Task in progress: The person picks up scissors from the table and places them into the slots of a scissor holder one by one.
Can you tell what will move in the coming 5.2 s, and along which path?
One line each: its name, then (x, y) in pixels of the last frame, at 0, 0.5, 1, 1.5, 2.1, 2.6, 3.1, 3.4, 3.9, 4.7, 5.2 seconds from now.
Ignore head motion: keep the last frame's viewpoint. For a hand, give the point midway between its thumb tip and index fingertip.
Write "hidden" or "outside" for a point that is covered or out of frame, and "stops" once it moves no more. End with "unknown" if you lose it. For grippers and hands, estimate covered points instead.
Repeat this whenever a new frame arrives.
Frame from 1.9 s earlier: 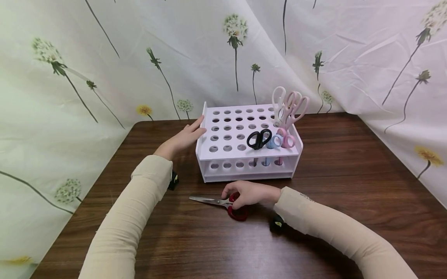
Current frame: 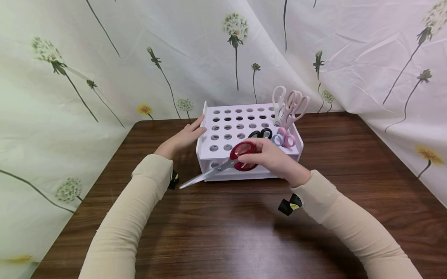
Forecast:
red-handled scissors: (226, 165) (237, 135) (246, 118) (252, 113) (254, 112) (255, 114) (251, 117) (249, 119) (245, 122) (238, 127) (235, 130)
right hand: (228, 156) (240, 126) (251, 109) (256, 102) (257, 99) (256, 99) (251, 100) (248, 103) (244, 104) (235, 109) (232, 114)

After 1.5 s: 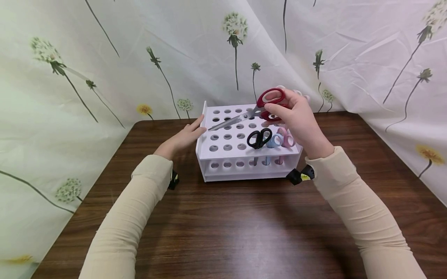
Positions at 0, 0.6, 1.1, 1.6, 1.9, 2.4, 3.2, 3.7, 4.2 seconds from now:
red-handled scissors: (252, 113) (254, 112) (255, 114) (251, 117) (249, 119) (245, 122) (237, 127) (235, 130) (233, 133)
right hand: (256, 102) (257, 99) (256, 99) (251, 100) (248, 102) (243, 104) (235, 109) (232, 114) (230, 119)

